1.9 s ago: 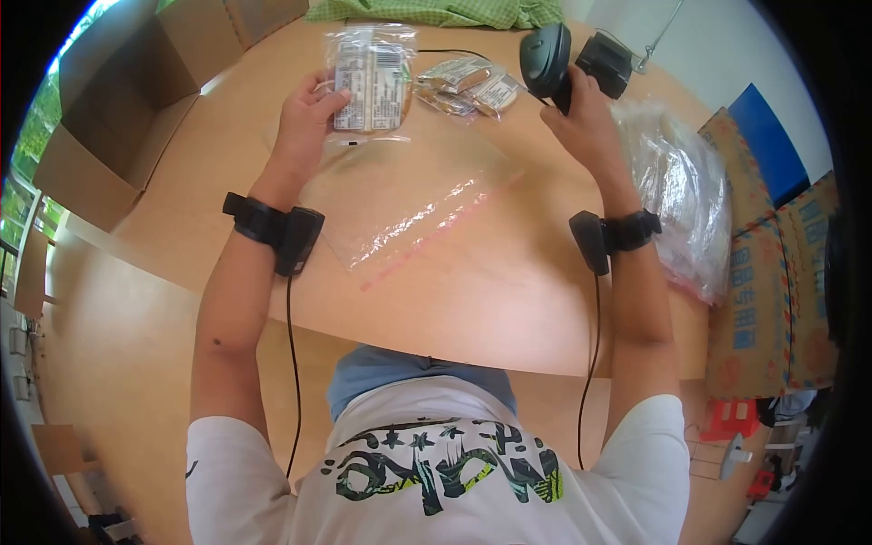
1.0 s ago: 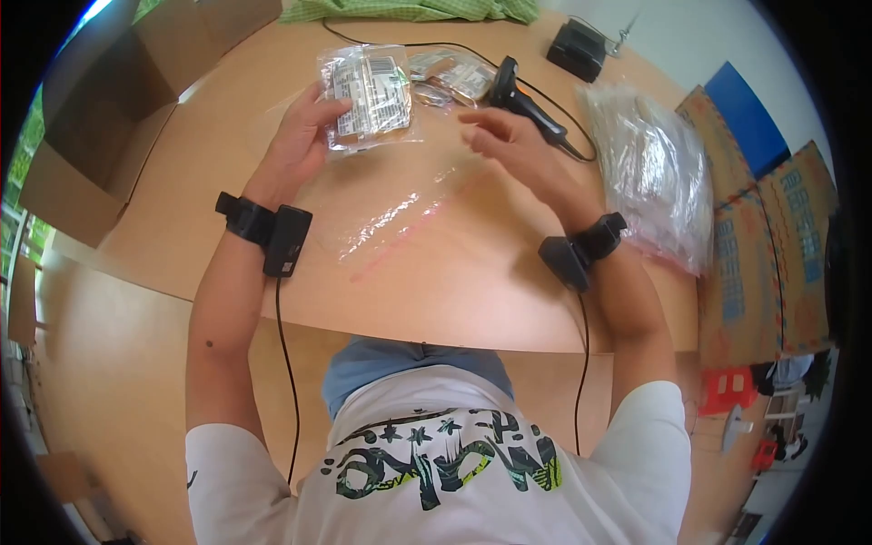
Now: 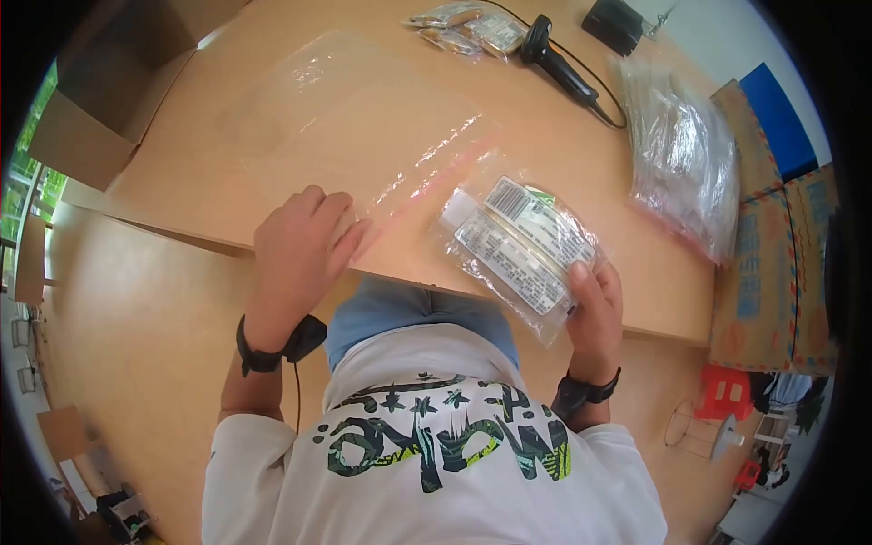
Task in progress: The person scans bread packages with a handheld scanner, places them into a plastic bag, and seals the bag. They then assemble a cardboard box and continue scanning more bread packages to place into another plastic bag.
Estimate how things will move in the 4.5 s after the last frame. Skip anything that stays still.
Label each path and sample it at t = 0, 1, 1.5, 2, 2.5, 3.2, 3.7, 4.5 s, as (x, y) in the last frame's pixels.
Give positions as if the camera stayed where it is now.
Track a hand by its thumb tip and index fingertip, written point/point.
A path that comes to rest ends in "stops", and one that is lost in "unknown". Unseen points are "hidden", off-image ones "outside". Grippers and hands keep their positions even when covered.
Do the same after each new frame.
wrapped bread slice: (525, 249) (480, 264) (394, 147) (360, 106) (374, 72) (317, 88) stops
wrapped bread slice: (496, 33) (496, 33) (496, 33) (496, 33) (496, 33) (496, 33) (466, 24) (557, 137)
clear plastic bag with red seal strip: (352, 134) (365, 152) (347, 149) (352, 148) (364, 152) (347, 152) (346, 148) (364, 152)
left hand: (352, 218)/(344, 204) (344, 207)/(336, 205) (412, 226)/(412, 211) (430, 226)/(424, 218) (436, 267)/(422, 203) (377, 242)/(352, 180) (445, 236)/(436, 214) (388, 220)/(381, 208)
right hand: (577, 263)/(560, 225) (544, 239)/(520, 248) (461, 161)/(443, 169) (392, 114)/(384, 118) (409, 84)/(412, 87) (455, 134)/(421, 115) (454, 25)/(446, 7) (613, 149)/(596, 117)

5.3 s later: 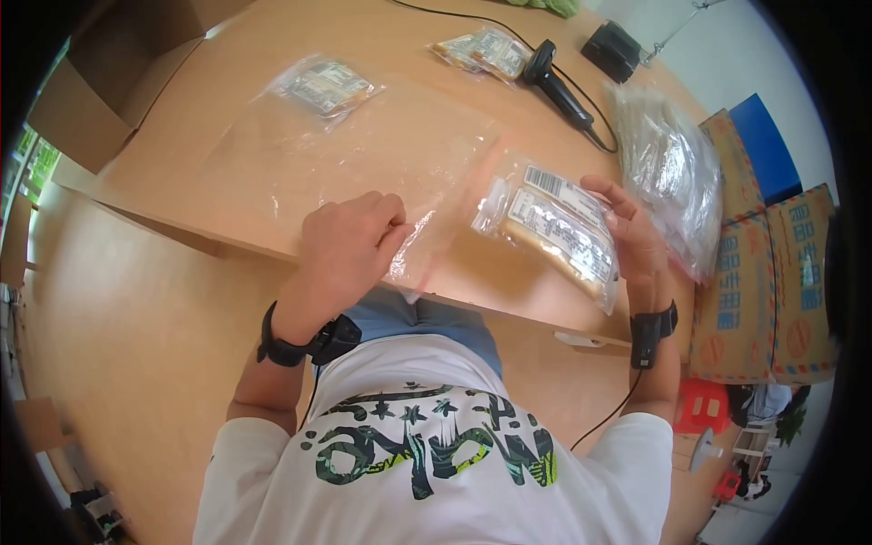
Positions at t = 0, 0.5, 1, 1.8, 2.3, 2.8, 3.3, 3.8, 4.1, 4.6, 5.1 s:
wrapped bread slice: (556, 229) (453, 202) (271, 176) (251, 174) (271, 164) stops
wrapped bread slice: (499, 53) (499, 53) (499, 53) (499, 53) (499, 53) (496, 51) (471, 96) (557, 84) (530, 228) (442, 139) (424, 133)
clear plastic bag with red seal strip: (352, 170) (333, 165) (307, 170) (299, 168) (344, 158) (354, 159) (347, 157) (337, 176) (361, 169) stops
left hand: (403, 228)/(391, 224) (387, 206)/(379, 206) (398, 224)/(388, 219) (396, 226)/(388, 222) (394, 219)/(389, 217) (390, 218)/(383, 215) (392, 222)/(386, 220) (383, 219)/(376, 217) (400, 211)/(395, 210) (413, 239)/(411, 232) (417, 243)/(415, 241)
right hand: (609, 215)/(581, 179) (505, 183)/(483, 163) (320, 161)/(306, 140) (303, 182)/(283, 143) (488, 211)/(463, 203) (488, 70)/(493, 64) (480, 76)/(495, 61) (577, 84)/(564, 84) (558, 186)/(531, 190) (502, 172)/(489, 154) (454, 69)/(474, 49)

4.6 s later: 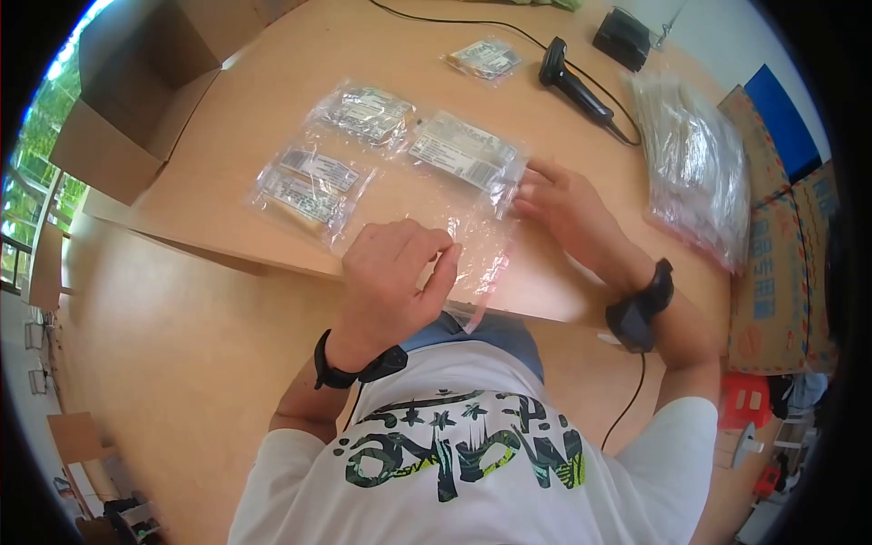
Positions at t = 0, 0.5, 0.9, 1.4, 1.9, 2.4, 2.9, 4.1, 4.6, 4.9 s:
wrapped bread slice: (466, 154) (448, 149) (448, 149) (448, 149) (448, 149) (448, 149) (448, 149) (448, 149) (454, 169) (447, 174)
wrapped bread slice: (486, 60) (476, 59) (478, 72) (467, 87) (590, 188) (524, 267) (459, 257) (411, 230) (389, 252) (371, 256)
clear plastic bag with red seal strip: (391, 193) (395, 189) (389, 172) (387, 188) (387, 190) (389, 197) (370, 201) (379, 191) (387, 195) (375, 202)
left hand: (446, 254)/(444, 248) (451, 258)/(448, 256) (469, 255)/(458, 222) (467, 248)/(474, 199) (438, 231)/(430, 181) (435, 242)/(424, 201) (436, 262)/(442, 227) (459, 319)/(462, 274) (420, 332)/(418, 319) (398, 325)/(390, 316)
right hand: (528, 181)/(514, 163) (470, 80)/(488, 57) (471, 60)/(496, 60) (480, 93)/(495, 82) (603, 152)/(586, 141) (533, 230)/(520, 227) (473, 220)/(462, 224) (519, 202)/(514, 178) (539, 213)/(530, 186) (512, 301)/(478, 225)

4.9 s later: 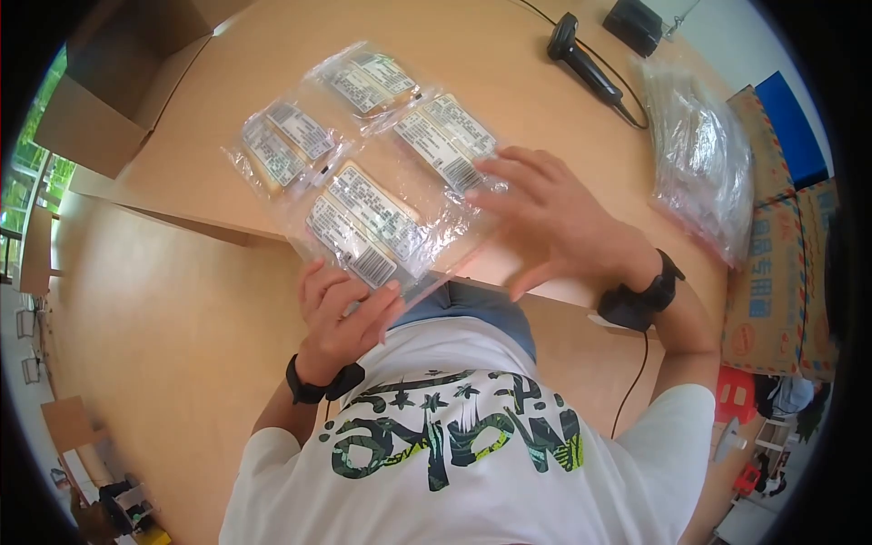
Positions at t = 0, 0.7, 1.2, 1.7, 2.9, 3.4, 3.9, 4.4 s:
wrapped bread slice: (371, 80) (372, 85) (369, 75) (369, 75) (498, 117) (456, 142) (449, 144) (449, 138)
wrapped bread slice: (285, 142) (281, 131) (280, 125) (280, 125) (518, 23) (498, 82) (493, 75) (498, 55)
wrapped bread slice: (448, 139) (426, 154) (427, 151) (427, 151) (582, 174) (530, 211) stops
wrapped bread slice: (362, 225) (331, 214) (325, 205) (325, 205) (628, 71) (580, 131) (584, 129) (595, 119)
clear plastic bag with red seal strip: (368, 166) (356, 156) (354, 146) (353, 128) (567, 99) (529, 142) (524, 141) (531, 129)
left hand: (389, 299)/(381, 290) (317, 260)/(316, 262) (355, 273)/(371, 252) (331, 232)/(349, 217) (467, 65)/(474, 70) (426, 90)/(414, 91) (443, 76)/(434, 76) (432, 58)/(427, 56)
right hand: (512, 278)/(480, 195) (460, 204)/(488, 197) (471, 190)/(475, 165) (409, 225)/(378, 170) (674, 114)/(651, 107) (633, 154)/(617, 175) (628, 159)/(624, 193) (638, 161)/(632, 197)

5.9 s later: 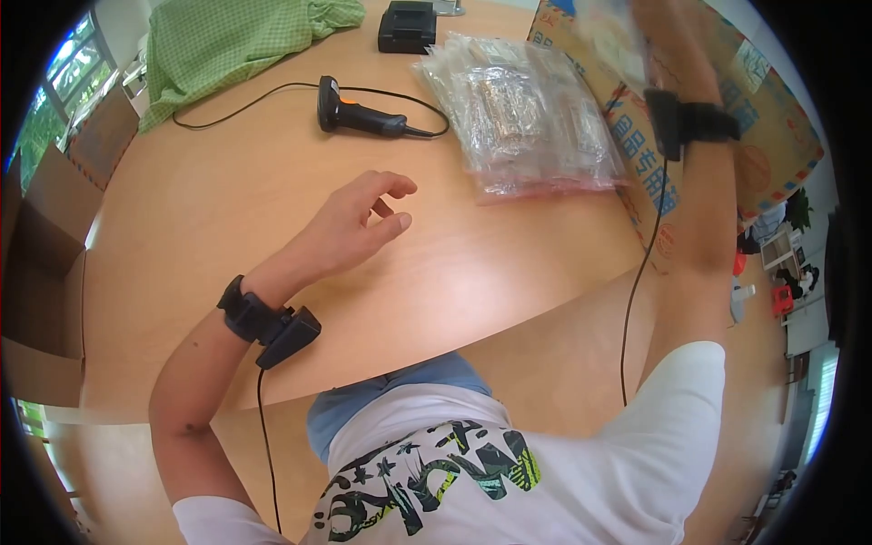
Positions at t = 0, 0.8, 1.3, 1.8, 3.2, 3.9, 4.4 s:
open printed cardboard box: (44, 286) (44, 286) (44, 286) (44, 286) (97, 313) (93, 336) (77, 261)
left hand: (406, 220)/(409, 191) (376, 277)/(386, 252) (337, 367)/(342, 334) unknown
right hand: outside (541, 143)/(540, 107) (518, 151)/(507, 127) (491, 153)/(478, 132) (253, 231)/(203, 181) (143, 257)/(144, 242) (149, 264)/(156, 243)

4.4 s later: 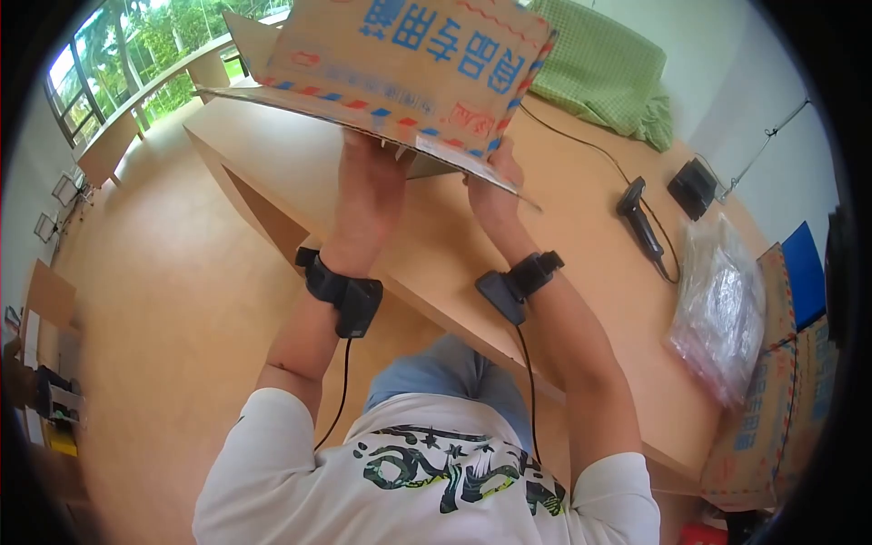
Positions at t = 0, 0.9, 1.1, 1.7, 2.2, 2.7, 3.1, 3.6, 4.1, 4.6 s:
open printed cardboard box: (402, 82) (484, 158) (493, 164) (491, 150) (441, 141) (450, 140) (359, 98) (340, 74) (367, 72) (367, 72)
left hand: (353, 124)/(378, 93) (294, 180)/(344, 167) (316, 292)/(335, 221) (407, 245)/(397, 226) (525, 314)/(533, 247) (344, 123)/(305, 98) (282, 123)/(257, 110) (295, 115)/(253, 100) (616, 270)/(634, 215) (719, 303)/(709, 305)
right hand: (466, 153)/(483, 149) (577, 167)/(653, 103) (614, 134)/(667, 87) (594, 127)/(652, 88) (605, 179)/(593, 173) (547, 222)/(596, 173) (491, 211)/(500, 185) (527, 278)/(525, 253) (753, 320)/(763, 316) (755, 356)/(744, 356)

